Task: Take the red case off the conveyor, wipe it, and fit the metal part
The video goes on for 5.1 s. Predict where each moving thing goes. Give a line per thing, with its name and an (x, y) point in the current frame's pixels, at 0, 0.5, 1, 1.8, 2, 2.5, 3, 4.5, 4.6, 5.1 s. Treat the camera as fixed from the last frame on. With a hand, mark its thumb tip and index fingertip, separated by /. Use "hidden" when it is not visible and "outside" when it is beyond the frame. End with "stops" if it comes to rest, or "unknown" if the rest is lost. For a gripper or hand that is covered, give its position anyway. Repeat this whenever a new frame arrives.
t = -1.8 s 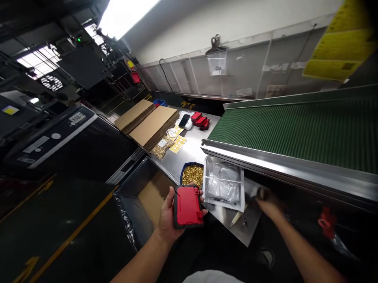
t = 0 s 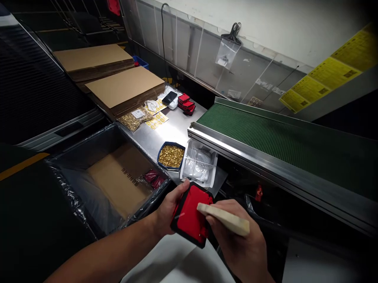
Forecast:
red and black case: (193, 213) (194, 197) (208, 211) (211, 217) (205, 210) (185, 197) (186, 202) (177, 209) (180, 209) (189, 206)
beige wiping pad: (224, 218) (251, 195) (250, 182) (255, 165) (249, 169) (226, 174) (226, 168) stops
metal nail clipper: (206, 198) (206, 198) (206, 198) (206, 198) (206, 198) (206, 198) (206, 198) (209, 200) (210, 199) (218, 210)
left hand: (188, 181)/(208, 197) (180, 181)/(190, 172) (219, 251)/(194, 200) (205, 182)/(223, 196) (197, 180)/(219, 198) (171, 179)/(188, 184) (171, 193)/(184, 182) (176, 220)/(174, 185) (175, 222)/(176, 187) (187, 208)/(189, 182)
right hand: (212, 225)/(211, 217) (238, 197)/(230, 194) (240, 184)/(224, 178) (240, 177)/(223, 184) (241, 180)/(227, 182) (223, 177)/(226, 173) (222, 174)/(222, 173) (205, 198)/(211, 198) (207, 200)/(210, 200) (218, 210)/(218, 211)

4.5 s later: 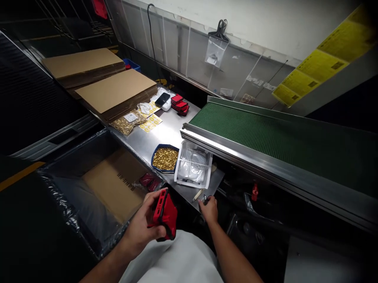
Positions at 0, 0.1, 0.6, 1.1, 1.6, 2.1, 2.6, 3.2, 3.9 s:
red and black case: (165, 215) (168, 215) (176, 211) (190, 211) (187, 228) (184, 233) (186, 244) (183, 249) (183, 258)
metal nail clipper: (206, 200) (207, 200) (216, 211) (225, 194) (223, 206) (225, 215) (232, 221) (230, 231) (233, 232)
left hand: (162, 227)/(164, 190) (160, 230)/(166, 192) (171, 215)/(178, 185) (204, 249)/(199, 185) (185, 247)/(201, 200) (178, 249)/(200, 203) (178, 260)/(203, 213) (169, 265)/(202, 217) (167, 278)/(203, 226)
right hand: (202, 199)/(208, 198) (204, 200)/(208, 200) (215, 210)/(216, 211) (230, 196)/(228, 188) (226, 214)/(225, 201) (225, 222)/(223, 209) (231, 226)/(229, 217) (227, 245)/(226, 227) (233, 244)/(229, 229)

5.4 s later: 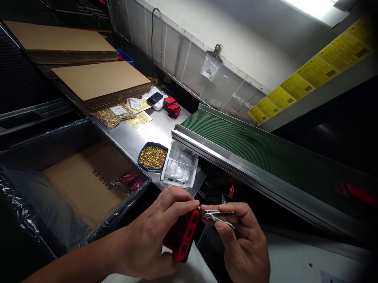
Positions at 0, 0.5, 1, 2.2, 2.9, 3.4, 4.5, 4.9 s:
red and black case: (182, 233) (181, 240) (178, 241) (165, 238) (155, 233) (168, 206) (169, 217) (168, 223)
metal nail clipper: (217, 216) (222, 217) (213, 221) (231, 178) (254, 178) (179, 197) (170, 199) (169, 202)
left hand: (169, 251)/(199, 205) (168, 256)/(200, 210) (160, 262)/(198, 212) (167, 217)/(172, 204) (157, 201)/(174, 207) (152, 180)/(175, 181) (156, 184)/(178, 188) (156, 185)/(184, 197)
right hand: (220, 221)/(221, 212) (225, 223)/(228, 205) (212, 233)/(214, 215) (235, 179)/(240, 173) (251, 175)/(257, 179) (180, 202)/(181, 201) (173, 205)/(173, 206) (178, 207)/(169, 196)

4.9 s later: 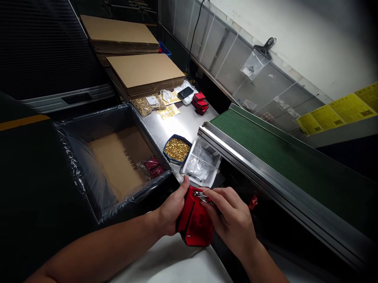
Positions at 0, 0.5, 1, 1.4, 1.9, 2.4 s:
red and black case: (196, 216) (198, 218) (209, 207) (212, 208) (207, 206) (209, 201)
metal nail clipper: (202, 197) (203, 195) (236, 195) (231, 186) (225, 184) (240, 185)
left hand: (187, 177)/(214, 196) (189, 179)/(213, 202) (188, 177)/(201, 183) (206, 200)/(212, 186) (218, 222)/(210, 190) (209, 222)/(200, 202)
right hand: (209, 204)/(204, 191) (212, 202)/(207, 192) (239, 205)/(228, 201) (238, 188)/(227, 188) (234, 184)/(224, 188) (247, 189)/(232, 187)

